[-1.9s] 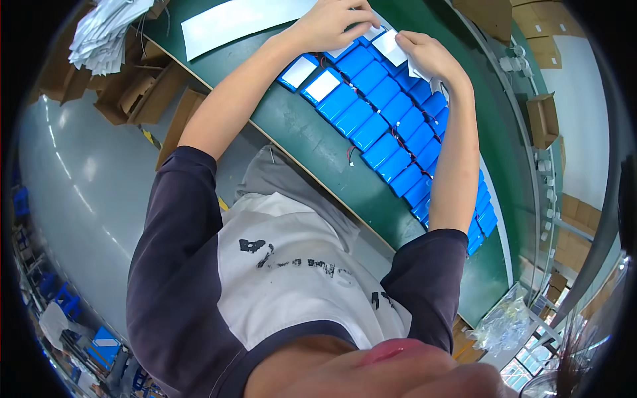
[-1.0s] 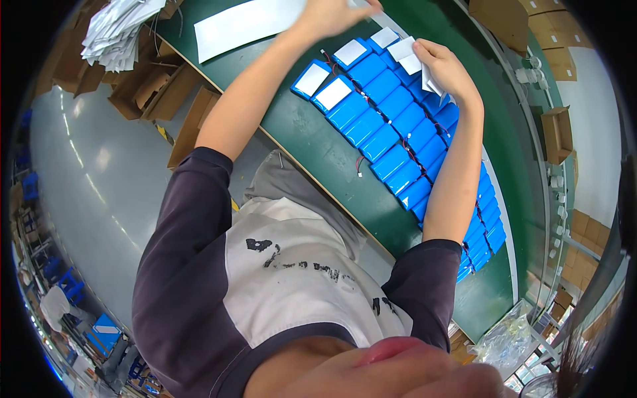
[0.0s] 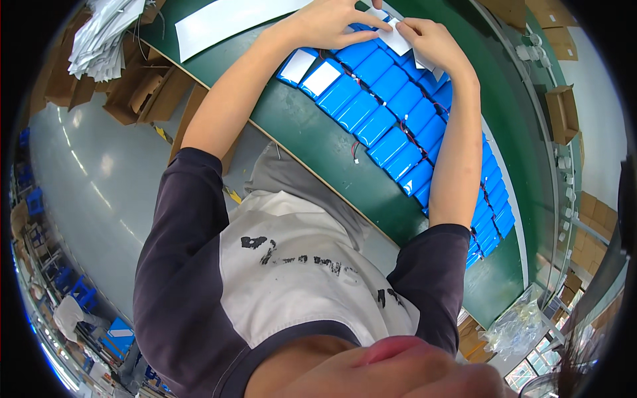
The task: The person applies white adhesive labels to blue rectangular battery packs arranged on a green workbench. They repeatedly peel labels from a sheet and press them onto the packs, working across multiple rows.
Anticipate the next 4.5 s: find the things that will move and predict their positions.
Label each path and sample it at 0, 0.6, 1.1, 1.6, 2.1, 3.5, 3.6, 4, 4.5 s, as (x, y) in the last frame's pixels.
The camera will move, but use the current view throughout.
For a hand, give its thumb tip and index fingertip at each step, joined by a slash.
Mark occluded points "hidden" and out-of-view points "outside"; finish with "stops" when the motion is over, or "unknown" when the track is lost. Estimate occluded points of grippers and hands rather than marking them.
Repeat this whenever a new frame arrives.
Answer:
strip of white labels: (402, 43) (438, 33) (388, 59) (424, 43) (405, 62) (354, 98) (349, 100) (383, 85) (361, 111)
left hand: (373, 35)/(385, 27) (382, 44)/(395, 27) (329, 39)/(335, 34) (342, 72)/(353, 49) (334, 69)/(344, 60) (311, 102)/(322, 99) (310, 103)/(321, 99) (324, 115)/(344, 98) (316, 127)/(346, 118)
right hand: (399, 26)/(403, 32) (435, 8)/(437, 14) (369, 32)/(368, 34) (409, 19)/outside (389, 36)/(388, 30) (358, 79)/(361, 59) (354, 79)/(354, 60) (388, 62)/(386, 40) (361, 97)/(349, 75)

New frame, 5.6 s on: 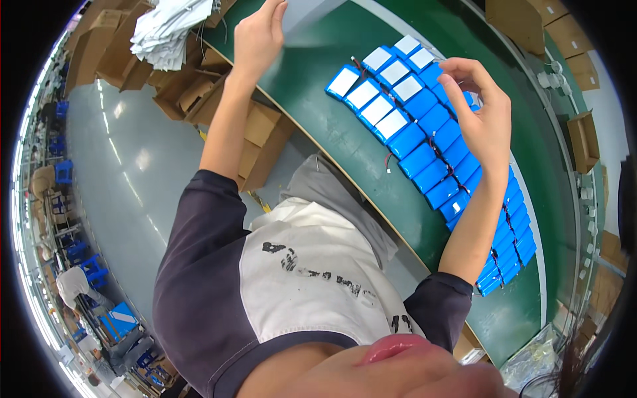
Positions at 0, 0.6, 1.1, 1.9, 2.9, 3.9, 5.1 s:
long white label sheet: (304, 12) (565, 107) (566, 100) (547, 78) (313, 18) stops
strip of white labels: hidden hidden hidden hidden (442, 80) (449, 96) (510, 87)
left hand: (279, 5)/(282, 2) (539, 39)/(535, 56) (538, 23)/(536, 38) (530, 21)/(524, 16) (418, 56)/(426, 53) (427, 83)/(443, 86) (454, 100)/(462, 96)
right hand: (443, 80)/(444, 67) (567, 101)/(555, 91) (574, 106)/(581, 106) (539, 86)/(542, 60) (446, 69)/(446, 72) (454, 79)/(451, 73) (511, 90)/(513, 71)

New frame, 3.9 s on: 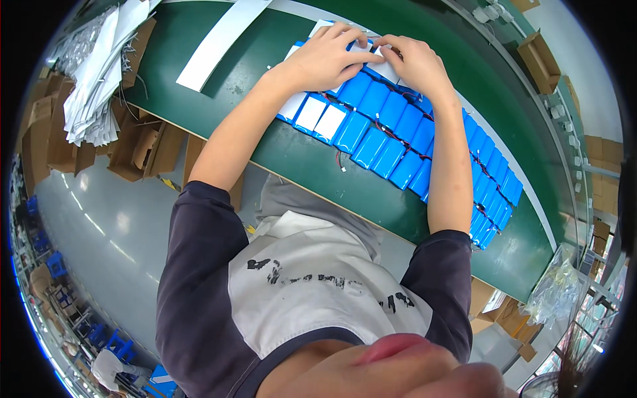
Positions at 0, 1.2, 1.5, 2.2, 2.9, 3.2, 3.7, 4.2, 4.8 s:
strip of white labels: (384, 68) (446, 39) (411, 28) (386, 37) (355, 80) (354, 83) (351, 105) (387, 81) (374, 95)
white adhesive label: hidden hidden (394, 40) (321, 53) hidden hidden hidden hidden hidden
left hand: (357, 62)/(375, 59) (390, 70)/(398, 62) (384, 52)/(382, 40) (314, 65)/(308, 60) (348, 131)/(353, 115) (351, 126)/(353, 110) (351, 109)/(351, 91) (357, 97)/(354, 73) (363, 120)/(370, 97)
right hand: (385, 48)/(380, 42) (447, 41)/(445, 20) (409, 34)/(406, 11) (397, 33)/(395, 28) (363, 71)/(365, 65) (363, 76)/(368, 66) (364, 101)/(364, 86) (399, 74)/(406, 71) (384, 81)/(393, 84)

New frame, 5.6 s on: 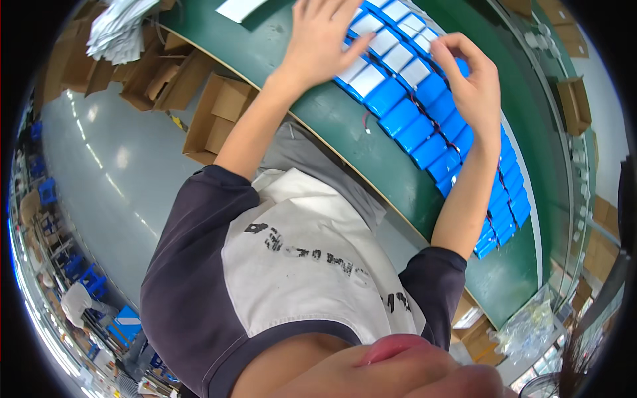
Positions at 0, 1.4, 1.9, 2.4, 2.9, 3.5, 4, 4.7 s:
long white label sheet: (240, 8) hidden hidden (586, 75) (586, 87) (606, 115) (556, 91) (558, 79)
left hand: (366, 32)/outside (552, 73)/(577, 95) unknown
right hand: (435, 46)/(436, 47) (569, 98)/(568, 104) (614, 158)/(610, 148) (574, 86)/(581, 78) (578, 98)/(573, 88) (606, 145)/(600, 123) (582, 81)/(550, 54) (580, 82)/(600, 94)

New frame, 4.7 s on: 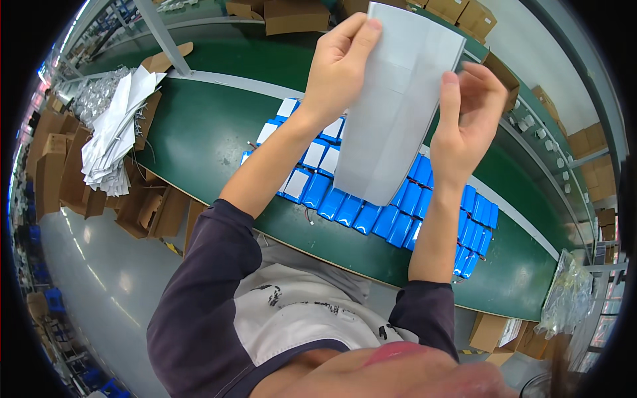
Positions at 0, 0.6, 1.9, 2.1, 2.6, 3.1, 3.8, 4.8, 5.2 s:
long white label sheet: (396, 104) (389, 94) (215, 124) stops
strip of white labels: hidden hidden (382, 138) (376, 139) (398, 128) (392, 154) (407, 159) (432, 143) (411, 127)
left hand: (376, 33)/(389, 41) (409, 73)/(418, 65) (331, 108)/(335, 101) (353, 129)/(360, 122) (358, 141)/(371, 132) (361, 152)/(382, 145) (376, 159)/(395, 147) (380, 155)/(394, 148) (401, 136)/(403, 124)
right hand: (435, 78)/(464, 64) (437, 82)/(441, 51) (384, 126)/(384, 128) (381, 124)/(382, 125) (399, 111)/(403, 112) (384, 135)/(385, 134) (407, 142)/(405, 128) (438, 135)/(434, 116) (415, 125)/(411, 112)

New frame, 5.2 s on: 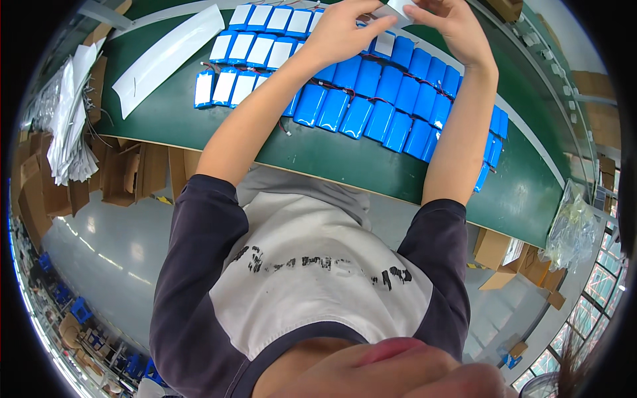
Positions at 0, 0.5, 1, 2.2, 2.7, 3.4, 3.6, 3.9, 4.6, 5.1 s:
long white label sheet: (166, 56) (166, 56) (166, 56) (166, 56) (166, 56) (166, 56) (166, 56) (175, 63) outside outside
strip of white labels: (400, 10) (430, 30) (427, 44) (403, 17) (322, 58) (324, 64) stops
left hand: (388, 23)/(390, 11) (378, 32)/(394, 4) (380, 65)/(409, 32) (387, 43)/(399, 20) (286, 77)/(296, 65) (278, 80)/(284, 58) (166, 79)/(157, 67) (173, 69)/(166, 58) unknown
right hand: (406, 10)/outside (440, 33)/(442, 28) (414, 48)/(416, 42) (414, 22)/(423, 11) (334, 51)/(330, 39) (341, 49)/(340, 43) (340, 43)/(337, 39) (336, 2)/outside outside outside

